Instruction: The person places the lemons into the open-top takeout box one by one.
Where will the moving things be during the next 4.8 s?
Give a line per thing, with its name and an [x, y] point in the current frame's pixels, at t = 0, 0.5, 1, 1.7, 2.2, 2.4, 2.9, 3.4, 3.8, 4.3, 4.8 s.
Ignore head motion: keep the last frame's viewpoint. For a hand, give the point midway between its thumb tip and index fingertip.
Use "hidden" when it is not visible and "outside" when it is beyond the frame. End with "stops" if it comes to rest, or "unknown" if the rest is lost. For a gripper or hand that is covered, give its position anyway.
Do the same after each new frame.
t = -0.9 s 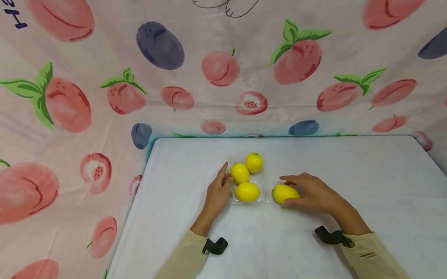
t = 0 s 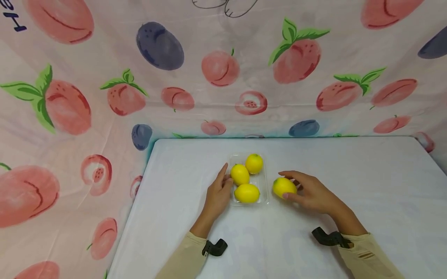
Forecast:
yellow lemon: [284, 188] [283, 186] [279, 179] [266, 172] [261, 172] [261, 173] [258, 174] [257, 176] [256, 177] stops
right hand: [281, 185] [280, 184] [278, 177] [264, 169] [260, 169] [259, 171] [257, 172] [257, 172] [255, 173] stops

